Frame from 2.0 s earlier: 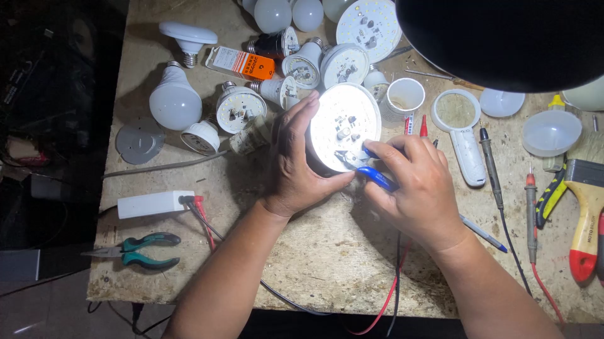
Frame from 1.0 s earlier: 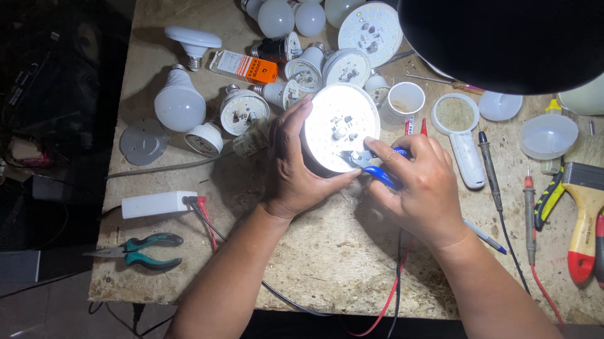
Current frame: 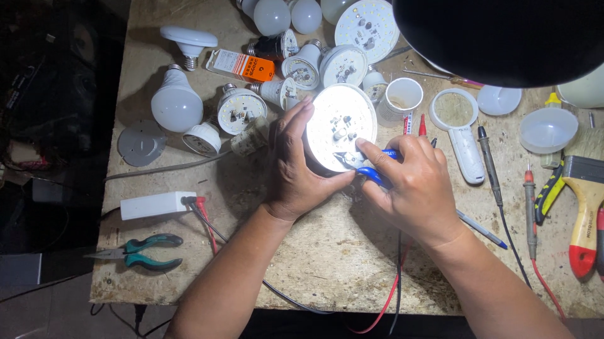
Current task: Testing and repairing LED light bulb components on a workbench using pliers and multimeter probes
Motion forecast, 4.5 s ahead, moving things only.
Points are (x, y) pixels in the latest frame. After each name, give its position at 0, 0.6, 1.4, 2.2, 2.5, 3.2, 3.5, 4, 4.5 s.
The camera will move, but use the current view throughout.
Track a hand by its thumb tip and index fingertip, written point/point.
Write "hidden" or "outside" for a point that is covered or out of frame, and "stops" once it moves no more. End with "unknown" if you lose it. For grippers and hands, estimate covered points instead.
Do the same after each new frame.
large open LED bulb with exposed circuit board: (341, 128) (339, 127) (340, 129) (346, 131) (351, 133) (345, 158) (301, 131) (275, 125) (233, 134)
blue-handled flush cutters: (368, 168) (369, 167) (366, 168) (361, 200) (401, 171) (508, 166) (525, 180) stops
red-tipped multimeter probe with red lead: (422, 127) (422, 127) (422, 127) (422, 127) (422, 127) (422, 127) (422, 127) (412, 184) (438, 193)
black-tipped multimeter probe with black lead: (433, 143) (433, 143) (433, 143) (433, 143) (433, 143) (433, 143) (433, 143) (407, 201) (435, 208)
ballpoint pen with blue cap: (481, 230) (481, 230) (481, 230) (481, 230) (481, 230) (481, 230) (481, 230) (467, 230) (474, 230)
left hand: (354, 163)/(308, 107) (353, 163)/(306, 106) (353, 163)/(309, 107) (360, 160)/(328, 121) (359, 159)/(356, 143) (356, 189)/(347, 140) (331, 164)/(256, 121) (316, 160)/(224, 120) (289, 174)/(162, 148)
right hand: (367, 180)/(362, 142) (367, 180)/(361, 143) (360, 177)/(361, 146) (349, 209)/(350, 186) (379, 175)/(387, 162) (493, 179)/(530, 154) (312, 309)/(305, 253) (365, 239)/(403, 192) (457, 228)/(466, 234)

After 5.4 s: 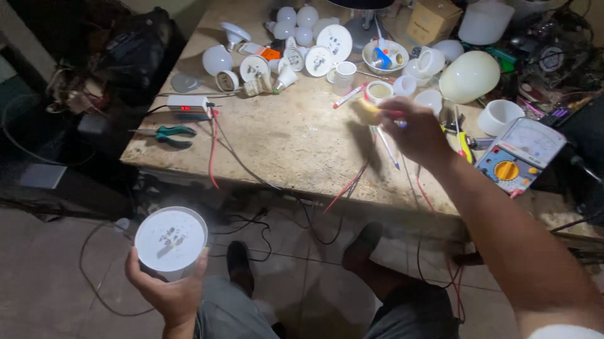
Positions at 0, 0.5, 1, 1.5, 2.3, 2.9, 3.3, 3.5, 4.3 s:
large open LED bulb with exposed circuit board: (171, 243) (95, 295) (77, 310) (60, 330) outside outside outside outside outside
paintbrush with red-tipped wooden handle: (377, 113) (316, 123) (301, 101) (309, 157) (297, 212) (289, 150) (280, 191) (266, 193) (274, 185)
left hand: (201, 254)/(133, 252) (142, 301)/(56, 304) (126, 315)/(43, 321) (115, 327)/outside outside outside outside outside outside
right hand: (383, 117)/(378, 110) (308, 124)/(306, 124) (296, 98)/(285, 107) (291, 168)/(289, 159) (290, 222)/(273, 216) (281, 161)/(276, 154) (274, 210)/(259, 198) (259, 207)/(246, 202) (269, 208)/(255, 200)

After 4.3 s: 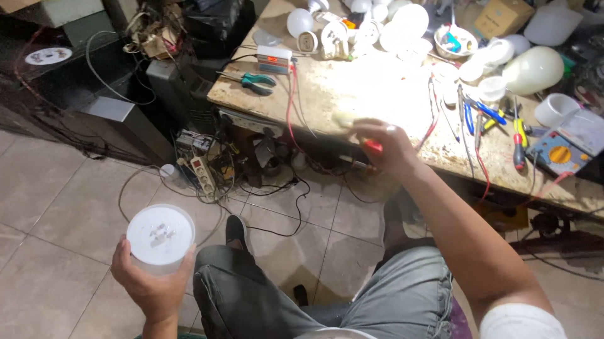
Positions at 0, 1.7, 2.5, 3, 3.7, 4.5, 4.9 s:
large open LED bulb with exposed circuit board: (160, 238) (412, 61) (398, 49) (393, 57) (394, 51) (394, 63) (390, 56)
paintbrush with red-tipped wooden handle: (357, 132) (512, 123) stops
red-tipped multimeter probe with red lead: (433, 96) (433, 96) (433, 96) (433, 96) (434, 84) stops
left hand: (189, 247)/(125, 244) (257, 46)/(265, 35) (358, 93)/(355, 69) (364, 75)/(361, 56) (355, 96)/(348, 80) (372, 63)/(375, 47) (387, 39)/(393, 36)
right hand: (359, 146)/(350, 137) (318, 104)/(314, 83) (379, 87)/(405, 37) (377, 92)/(399, 49) (428, 96)/(434, 88) (436, 96)/(443, 81) (433, 96)/(440, 82)

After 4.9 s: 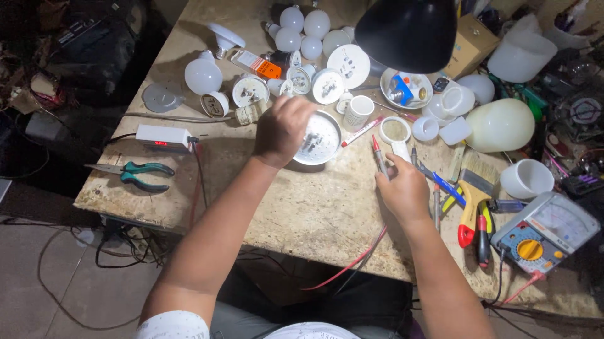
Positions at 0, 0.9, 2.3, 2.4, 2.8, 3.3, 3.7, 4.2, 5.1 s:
large open LED bulb with exposed circuit board: (315, 138) (328, 140) (326, 115) (326, 115) (322, 113) (328, 118) (323, 118) (330, 135) (333, 131)
red and white marker: (361, 132) (361, 132) hidden hidden (365, 117) (405, 116) (390, 124) (408, 124) (390, 144)
translucent pink marker cap: (376, 121) (376, 121) hidden hidden hidden (377, 102) (378, 110) (381, 108) (353, 139)
left hand: (310, 113)/(317, 110) (309, 152)/(304, 125) (301, 91)/(307, 88) (302, 89)/(307, 86) (301, 91)/(303, 84) (308, 97)/(311, 92) (302, 95)/(305, 92) (328, 116)/(322, 108) (350, 138)/(352, 125)
right hand: (378, 177)/(386, 157) (385, 161)/(388, 150) (371, 135)/(370, 135) (375, 135)/(373, 137) (375, 119)/(370, 110) (402, 114)/(407, 114) (384, 126)/(384, 116) (400, 117)/(401, 113) (371, 140)/(365, 133)

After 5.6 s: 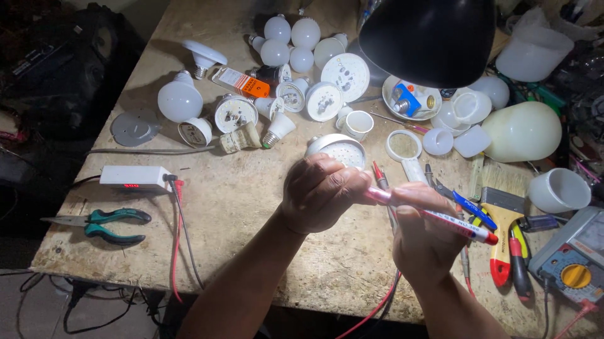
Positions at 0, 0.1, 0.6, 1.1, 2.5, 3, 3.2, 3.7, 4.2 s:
large open LED bulb with exposed circuit board: (337, 155) (337, 155) (337, 155) (332, 166) stops
red and white marker: (439, 218) (441, 226) (415, 183) (386, 180) (376, 180) (380, 177) (378, 177) (381, 177) (383, 175)
translucent pink marker cap: (377, 195) (377, 202) (306, 130) (304, 132) stops
left hand: (374, 194)/(366, 180) (374, 203)/(367, 185) (304, 139)/(310, 134) (328, 147)/(311, 148) (324, 148)/(307, 144) stops
right hand: (404, 206)/(399, 197) (408, 217)/(403, 205) (400, 175)/(407, 170) (358, 172)/(363, 169) (353, 173)/(355, 166) (355, 169)/(358, 162) (354, 168)/(357, 161) (356, 167)/(359, 160) (359, 161)/(362, 153)

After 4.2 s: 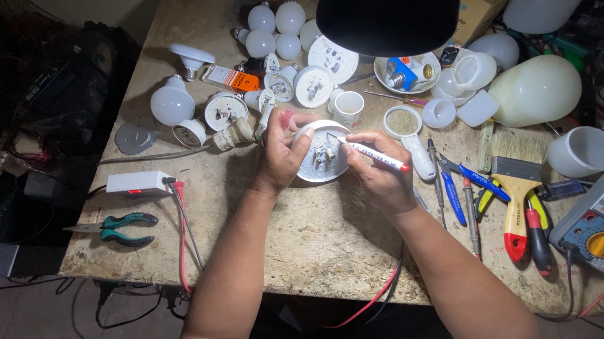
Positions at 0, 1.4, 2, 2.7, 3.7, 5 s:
red and white marker: (373, 153) (384, 156) (454, 132) (461, 134) stops
translucent pink marker cap: (286, 119) (338, 148) (463, 111) (469, 112) stops
red-tipped multimeter probe with red lead: hidden hidden (392, 167) (399, 176) (485, 104) (259, 215)
black-tipped multimeter probe with black lead: (396, 199) (396, 199) (396, 199) hidden (405, 213) (383, 158)
left hand: (309, 132)/(294, 132) (343, 152)/(342, 139) (393, 182)/(398, 182) (408, 210)/(398, 199) (398, 234)/(413, 227) (266, 195)/(260, 175)
right hand: (345, 142)/(348, 133) (348, 149)/(352, 139) (468, 137)/(468, 99) (397, 193)/(402, 177) (505, 93)/(477, 89) (379, 167)/(381, 133)

